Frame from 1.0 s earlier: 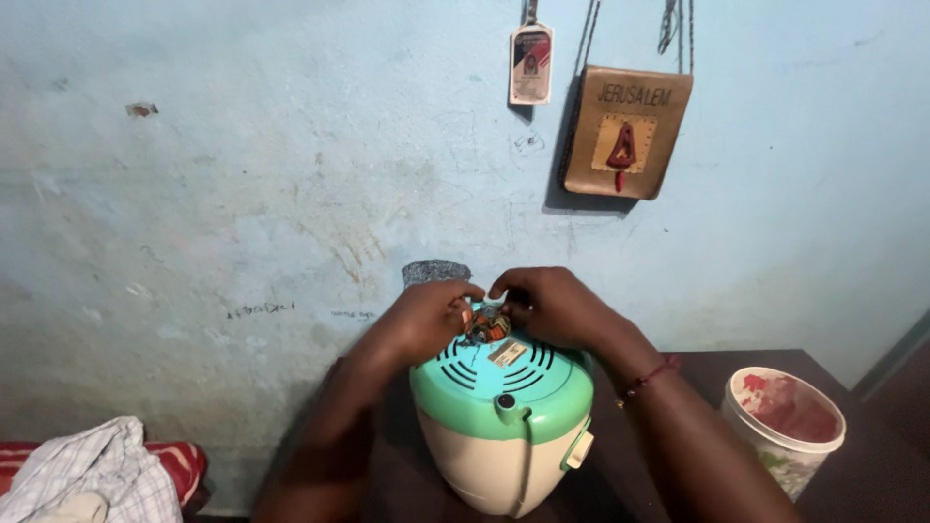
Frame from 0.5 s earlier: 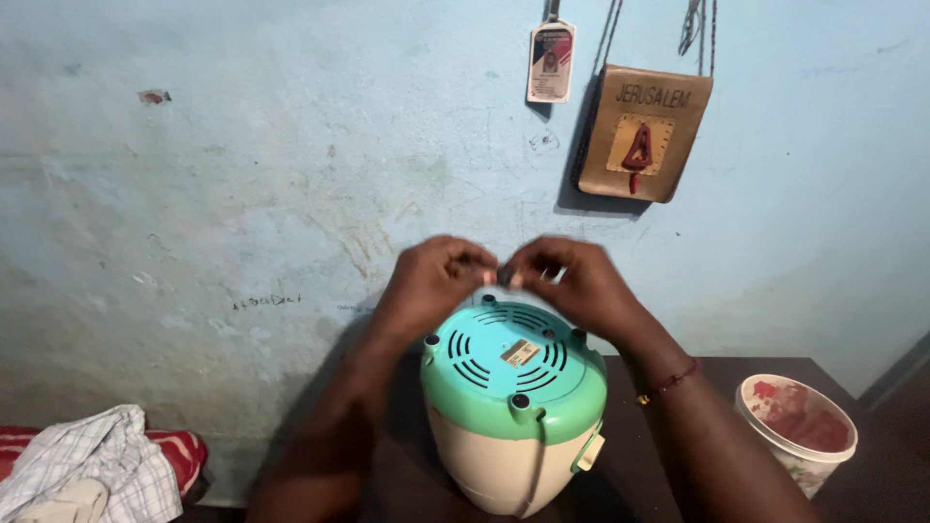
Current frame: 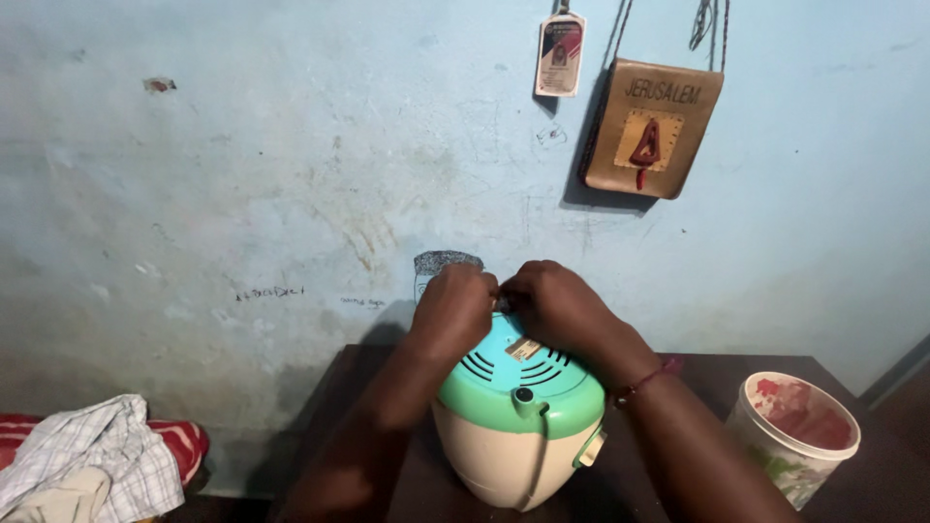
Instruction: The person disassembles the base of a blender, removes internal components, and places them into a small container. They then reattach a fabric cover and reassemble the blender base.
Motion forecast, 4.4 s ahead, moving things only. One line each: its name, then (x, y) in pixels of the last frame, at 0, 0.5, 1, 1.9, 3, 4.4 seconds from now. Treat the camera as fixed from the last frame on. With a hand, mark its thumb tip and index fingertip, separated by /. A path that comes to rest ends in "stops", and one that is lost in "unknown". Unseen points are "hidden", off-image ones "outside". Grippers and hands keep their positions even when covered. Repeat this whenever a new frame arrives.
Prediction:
small dark metal and copper component: (501, 302) (506, 295) (508, 297) (510, 301) (514, 304) (487, 327)
left hand: (488, 300)/(493, 299) (481, 298)/(500, 273) (497, 295)/(498, 289) (505, 314)/(499, 288) (498, 313)/(504, 305) (466, 340)/(476, 334)
right hand: (511, 309)/(503, 297) (521, 303)/(517, 286) (514, 305)/(510, 299) (523, 307)/(516, 292) (533, 299)/(529, 304) (524, 341)/(499, 341)

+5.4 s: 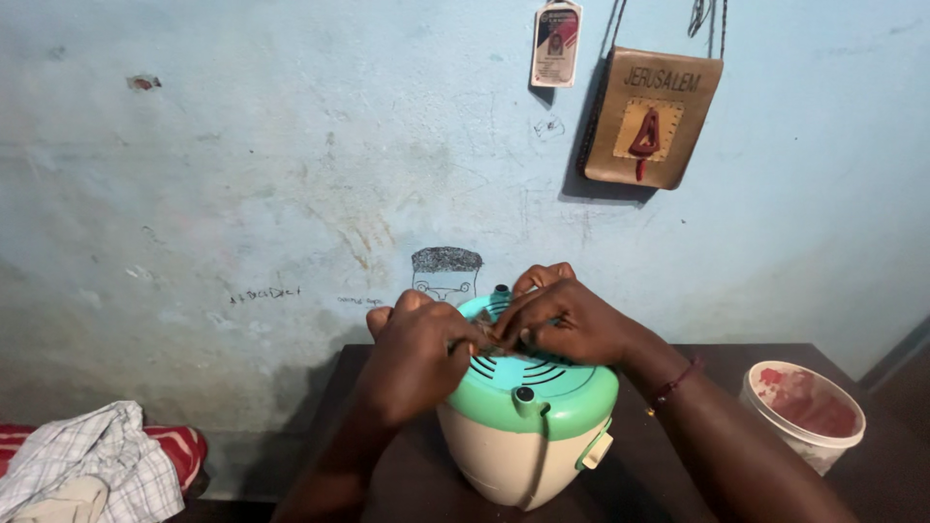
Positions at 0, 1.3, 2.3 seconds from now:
small dark metal and copper component: (494, 341) (518, 350) (554, 332)
left hand: (472, 350)/(483, 345) (495, 374)/(505, 364) (535, 346)/(549, 347)
right hand: (533, 342)/(511, 350) (538, 336)/(555, 342) (578, 341)/(565, 333)

